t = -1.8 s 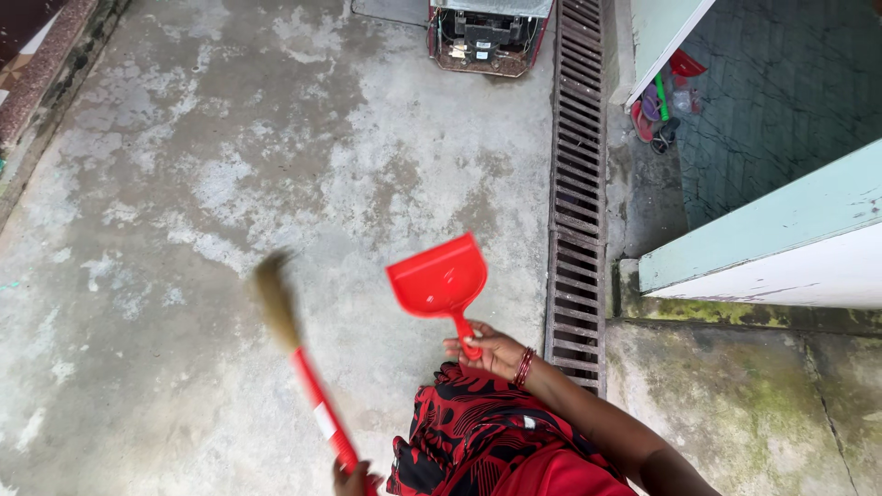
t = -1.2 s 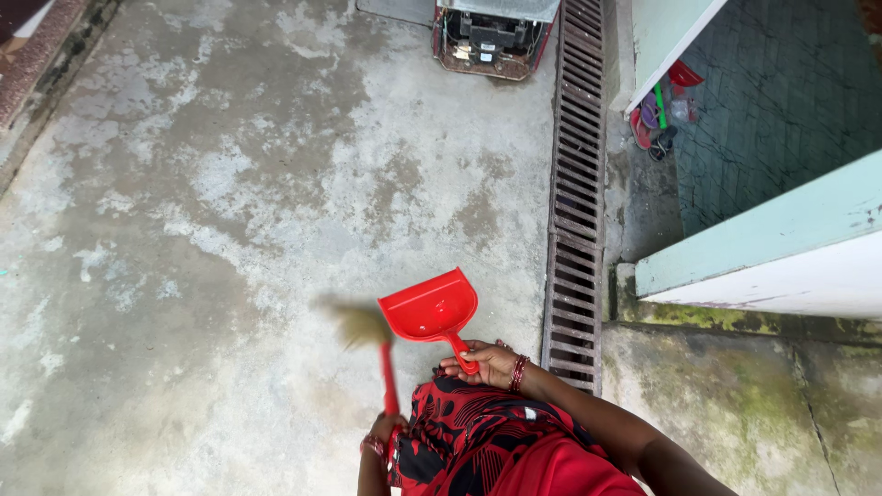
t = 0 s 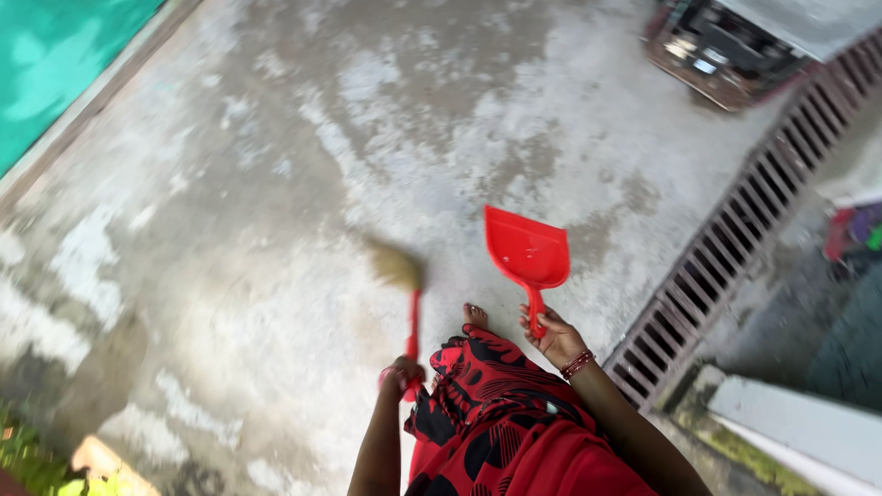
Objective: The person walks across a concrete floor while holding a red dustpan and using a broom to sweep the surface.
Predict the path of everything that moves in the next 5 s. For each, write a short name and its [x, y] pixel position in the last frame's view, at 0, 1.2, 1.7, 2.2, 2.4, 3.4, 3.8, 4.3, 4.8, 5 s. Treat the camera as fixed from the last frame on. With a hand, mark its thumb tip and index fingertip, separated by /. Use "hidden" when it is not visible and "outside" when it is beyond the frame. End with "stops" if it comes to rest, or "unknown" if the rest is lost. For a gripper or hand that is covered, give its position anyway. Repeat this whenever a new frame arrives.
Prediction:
red plastic dustpan: [528, 251] [400, 162] [365, 140] [369, 71] [370, 47] outside outside outside outside outside
grass broom with red handle: [415, 310] [278, 284] [315, 208] [156, 239] [207, 205] [98, 76] [240, 46] outside outside outside
left hand: [432, 364]/[431, 360] [305, 334]/[296, 324] [277, 311]/[272, 297] [212, 286]/[200, 288] [230, 252]/[226, 251] [131, 123]/[119, 123] [202, 95]/[208, 82] [164, 59]/[165, 44] outside outside
right hand: [535, 309]/[524, 295] [415, 220]/[409, 208] [378, 206]/[376, 191] [368, 124]/[369, 112] [368, 106]/[370, 94] [328, 26]/[337, 22] [293, 12]/[305, 12] outside outside outside

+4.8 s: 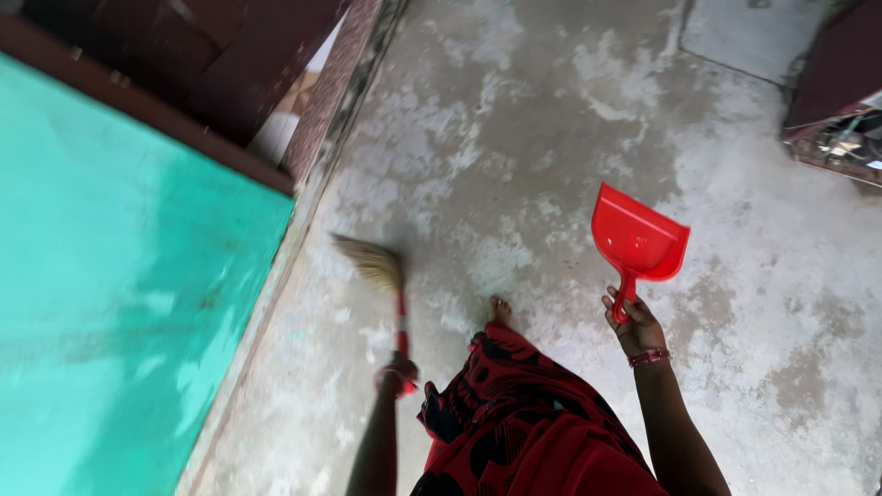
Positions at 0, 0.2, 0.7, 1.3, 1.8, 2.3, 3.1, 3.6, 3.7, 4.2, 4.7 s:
red plastic dustpan: [638, 237] [669, 237] [692, 197] [669, 171] [666, 114] [709, 46] outside outside outside outside outside
grass broom with red handle: [401, 306] [502, 274] [525, 175] [496, 156] [551, 101] [445, 49] outside outside outside outside outside
left hand: [425, 360]/[414, 352] [490, 336]/[479, 322] [478, 268]/[473, 236] [481, 200]/[482, 184] [478, 158]/[480, 147] [453, 100]/[445, 103] [519, 38]/[513, 27] [527, 3]/[522, 2] [541, 2]/outside outside outside
right hand: [623, 291]/[616, 275] [644, 281]/[638, 267] [658, 252]/[657, 236] [656, 200]/[645, 204] [645, 152]/[636, 155] [678, 79]/[666, 83] outside outside outside outside outside

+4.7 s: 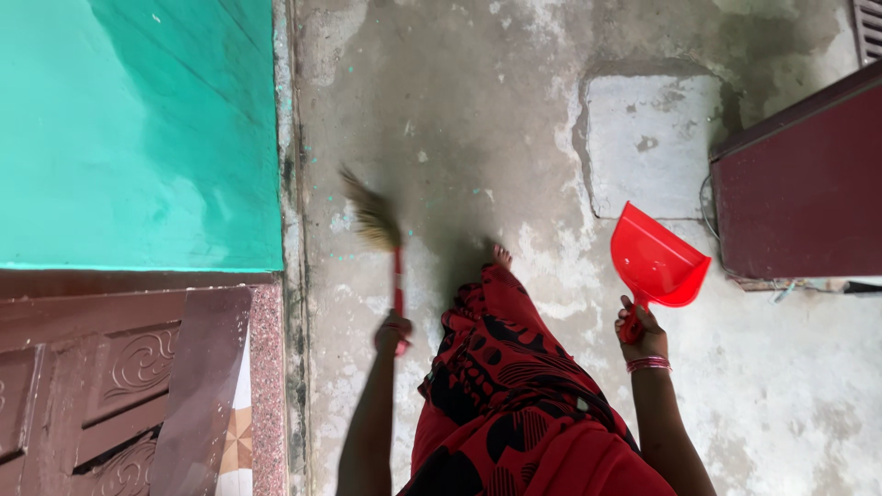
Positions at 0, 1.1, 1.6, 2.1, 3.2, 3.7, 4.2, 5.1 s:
red plastic dustpan: [656, 259] [680, 115] [684, 71] [659, 25] outside outside outside outside
grass broom with red handle: [398, 266] [397, 146] [554, 83] [364, 32] outside outside outside outside
left hand: [416, 320]/[406, 311] [446, 192]/[439, 188] [505, 144]/[512, 127] [396, 106]/[367, 88] [423, 15]/outside outside outside outside
right hand: [636, 293]/[631, 281] [668, 150]/[658, 146] [668, 102]/[661, 101] [641, 58]/[637, 60] outside outside outside outside

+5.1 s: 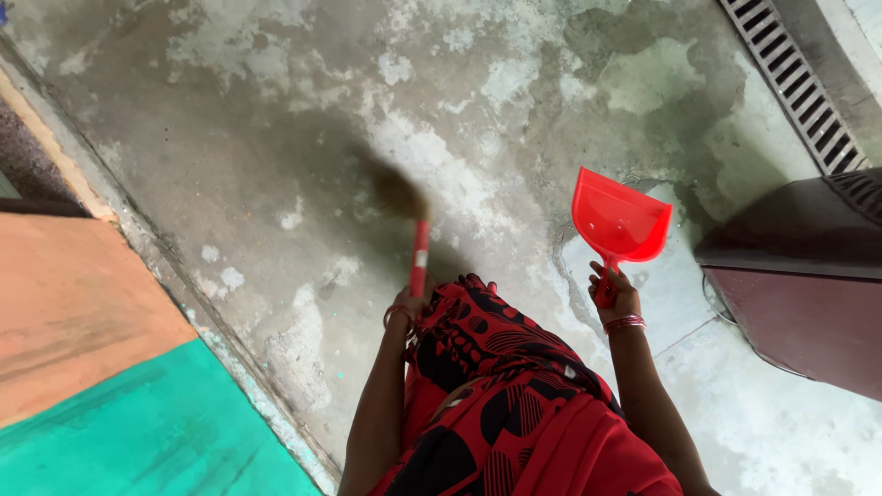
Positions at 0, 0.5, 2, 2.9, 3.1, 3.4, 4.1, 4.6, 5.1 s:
red plastic dustpan: [619, 220] [643, 219] [734, 393] [723, 484] outside outside outside outside outside
grass broom with red handle: [422, 236] [444, 172] [582, 389] outside outside [580, 469] outside [564, 487] outside
left hand: [436, 297]/[429, 282] [429, 288]/[418, 236] [540, 425]/[541, 397] outside outside outside outside outside outside
right hand: [608, 258]/[601, 247] [627, 260]/[620, 248] [707, 425]/[702, 410] outside outside outside outside outside outside

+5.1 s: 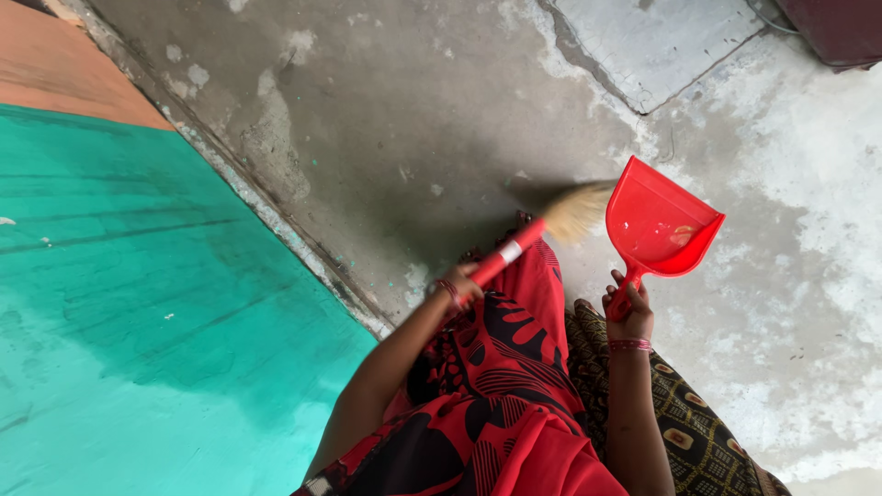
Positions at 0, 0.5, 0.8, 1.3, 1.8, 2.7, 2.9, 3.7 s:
red plastic dustpan: [660, 223] [643, 235] [657, 234] [654, 261] [661, 244] [669, 236] [678, 228] [756, 96]
grass broom with red handle: [528, 236] [501, 113] [577, 223] [519, 137] [597, 213] [540, 158] [534, 230] [587, 56]
left hand: [489, 296]/[490, 254] [480, 228]/[464, 186] [511, 302]/[513, 258] [495, 228]/[486, 186] [525, 289]/[532, 246] [475, 258]/[475, 210] [481, 295]/[485, 251] [537, 165]/[531, 115]
right hand: [632, 277]/[633, 260] [617, 285]/[611, 270] [626, 286]/[625, 271] [622, 302]/[623, 288] [627, 290]/[626, 276] [636, 285]/[637, 269] [646, 282]/[645, 265] [726, 156]/[718, 143]

